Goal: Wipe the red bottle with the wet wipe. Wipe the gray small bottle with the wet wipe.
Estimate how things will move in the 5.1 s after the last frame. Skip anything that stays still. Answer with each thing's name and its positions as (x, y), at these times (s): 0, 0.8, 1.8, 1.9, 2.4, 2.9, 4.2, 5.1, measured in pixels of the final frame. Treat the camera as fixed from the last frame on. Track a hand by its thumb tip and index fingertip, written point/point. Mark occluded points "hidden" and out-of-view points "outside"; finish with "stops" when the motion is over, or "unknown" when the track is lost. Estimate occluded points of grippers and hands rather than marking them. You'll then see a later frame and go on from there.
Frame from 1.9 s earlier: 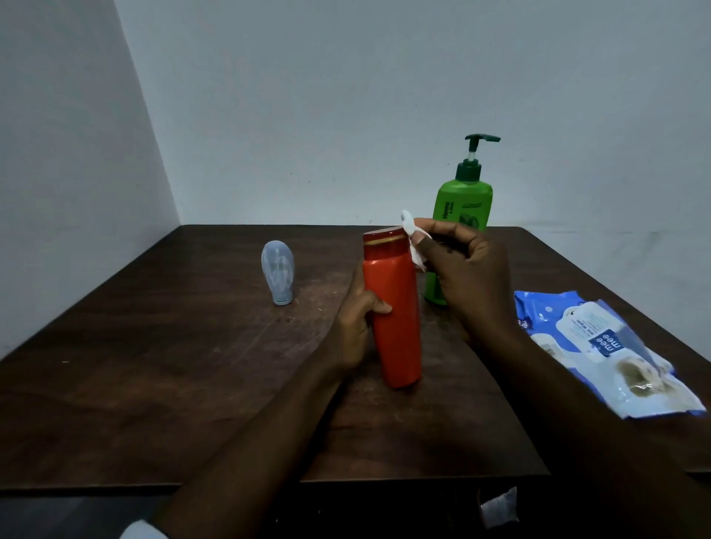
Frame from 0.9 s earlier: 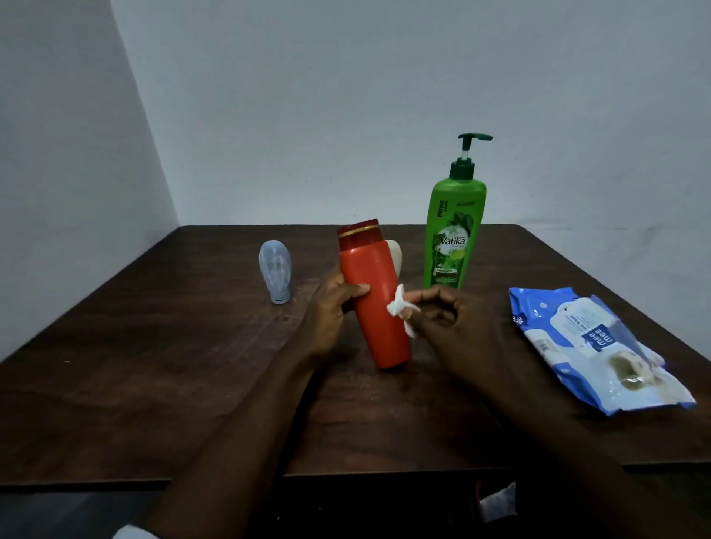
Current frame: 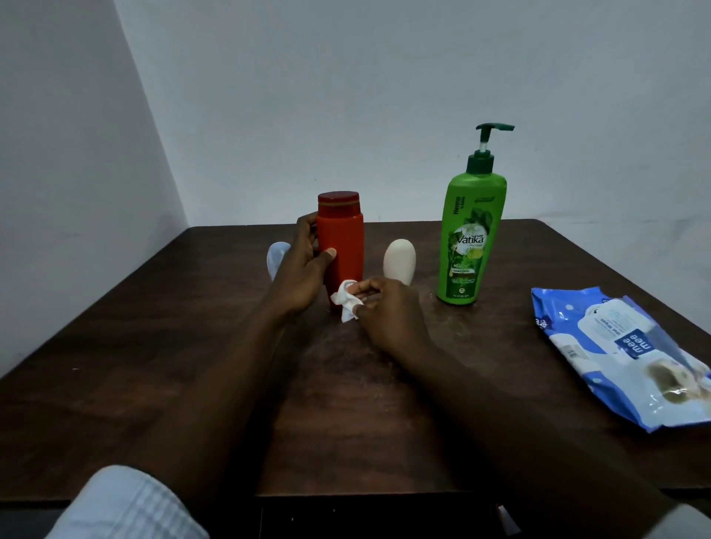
small gray-blue bottle: (277, 264) (277, 264) (281, 278) (280, 279) (312, 275) (306, 284) (301, 288) (299, 287)
white wet wipe: (347, 300) (356, 291) (369, 292) (369, 291) (361, 298) (345, 305) (354, 314) (350, 310)
left hand: (330, 247)/(325, 214) (303, 225)/(301, 188) (304, 303)/(280, 271) (306, 302)/(279, 272) (335, 297)/(306, 261) (326, 311)/(311, 270) (313, 313)/(325, 279) (311, 312)/(320, 273)
right hand: (356, 304)/(352, 288) (367, 294)/(361, 276) (380, 286)/(377, 275) (380, 285)/(378, 274) (371, 291)/(362, 281) (355, 297)/(347, 296) (371, 303)/(350, 283) (365, 293)/(348, 280)

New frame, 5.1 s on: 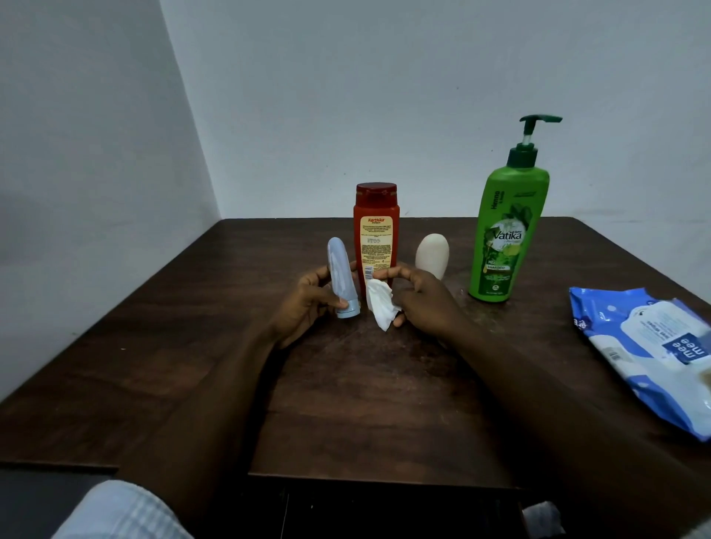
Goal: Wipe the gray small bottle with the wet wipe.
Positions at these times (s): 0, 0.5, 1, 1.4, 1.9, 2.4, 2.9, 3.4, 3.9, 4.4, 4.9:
small gray-blue bottle: (342, 277) (340, 277) (329, 290) (407, 298) (438, 298) (439, 309) (435, 298) (438, 297) (435, 292) (434, 280) (439, 288)
white wet wipe: (381, 303) (383, 304) (419, 293) (455, 291) (438, 316) (434, 264) (436, 318) (455, 278) (441, 274) (434, 307) (444, 246)
left hand: (344, 304)/(353, 266) (344, 302)/(352, 263) (348, 322)/(335, 275) (429, 327)/(400, 295) (450, 349)/(434, 310) (459, 350)/(433, 305) (446, 349)/(428, 306) (452, 347)/(427, 301) (440, 324)/(418, 280) (432, 321)/(429, 285) (438, 320)/(438, 288)
right hand: (396, 287)/(379, 274) (398, 288)/(380, 275) (435, 292)/(426, 273) (478, 286)/(457, 278) (443, 329)/(439, 311) (438, 267)/(437, 251) (444, 325)/(433, 308) (459, 278)/(458, 265) (453, 283)/(452, 268) (446, 310)/(445, 294) (455, 245)/(453, 235)

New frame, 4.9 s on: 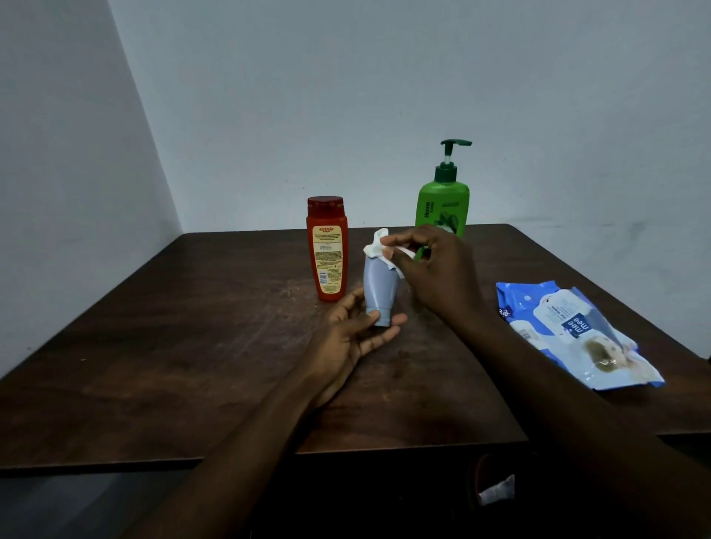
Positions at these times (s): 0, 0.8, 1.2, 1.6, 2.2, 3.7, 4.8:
small gray-blue bottle: (380, 286) (369, 282) (372, 285) (368, 287) (357, 290) (350, 291) (336, 298)
white wet wipe: (381, 249) (379, 303) (383, 267) (373, 250) (364, 311) (357, 333) (364, 314)
left hand: (379, 313)/(380, 286) (361, 297)/(370, 284) (370, 300)/(378, 285) (362, 302)/(371, 282) (343, 283)/(362, 282) (364, 288)/(382, 297) (347, 284)/(358, 277)
right hand: (390, 248)/(388, 239) (395, 317)/(378, 292) (395, 274)/(390, 255) (385, 261)/(378, 245) (378, 314)/(370, 297) (361, 341)/(362, 334) (371, 313)/(368, 305)

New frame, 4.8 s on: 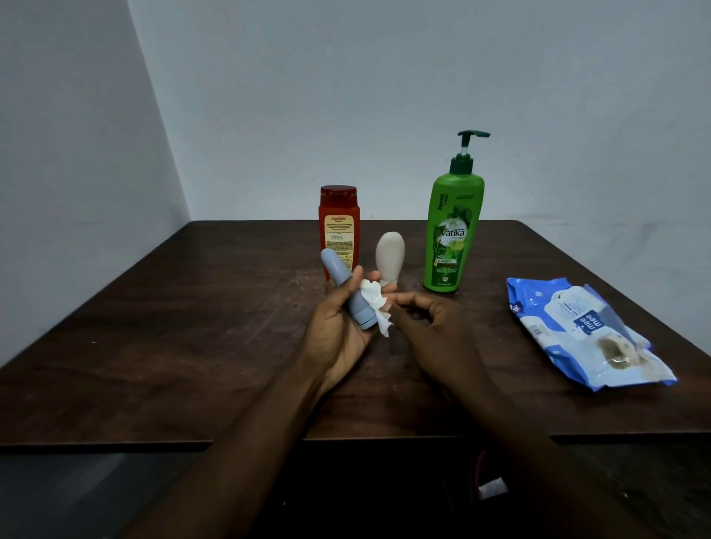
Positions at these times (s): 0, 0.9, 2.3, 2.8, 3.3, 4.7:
small gray-blue bottle: (348, 288) (360, 288) (370, 280) (371, 284) (386, 291) (368, 304)
white wet wipe: (377, 304) (399, 302) (408, 308) (395, 313) (394, 284) (385, 304)
left hand: (360, 274)/(370, 268) (351, 277)/(367, 275) (372, 292)/(354, 253) (377, 293)/(379, 271) (377, 296)/(386, 277) (362, 306)/(365, 281)
right hand: (384, 303)/(381, 296) (403, 303)/(401, 280) (416, 299)/(406, 283) (407, 315)/(395, 301) (400, 287)/(400, 273) (382, 301)/(387, 289)

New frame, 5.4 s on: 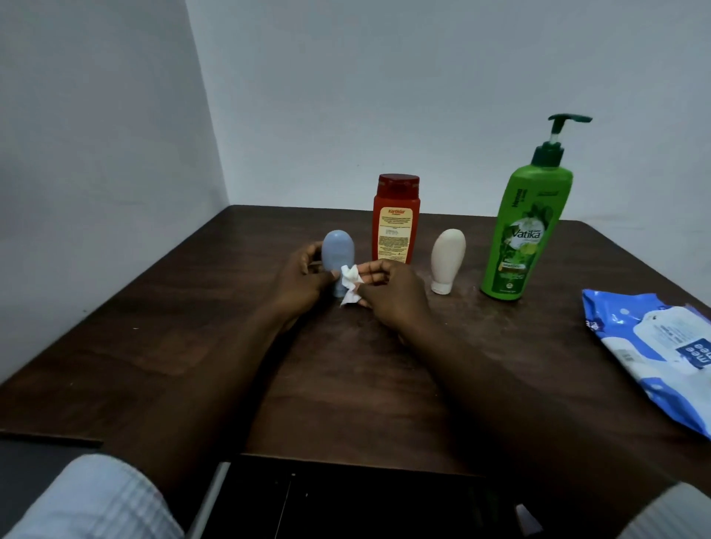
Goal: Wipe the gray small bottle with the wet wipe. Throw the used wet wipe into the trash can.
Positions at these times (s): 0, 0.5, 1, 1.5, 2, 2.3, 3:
white wet wipe: (351, 284) (354, 289) (360, 289) (417, 296) (570, 373) outside outside
left hand: (339, 273)/(330, 245) (331, 265)/(324, 238) (315, 255)/(300, 225) (402, 293)/(402, 274) (555, 362)/(563, 343) outside (642, 538)/(646, 530)
right hand: (354, 284)/(355, 270) (357, 288)/(358, 274) (361, 284)/(361, 272) (423, 293)/(418, 279) (581, 364)/(570, 344) outside (659, 536)/(655, 537)

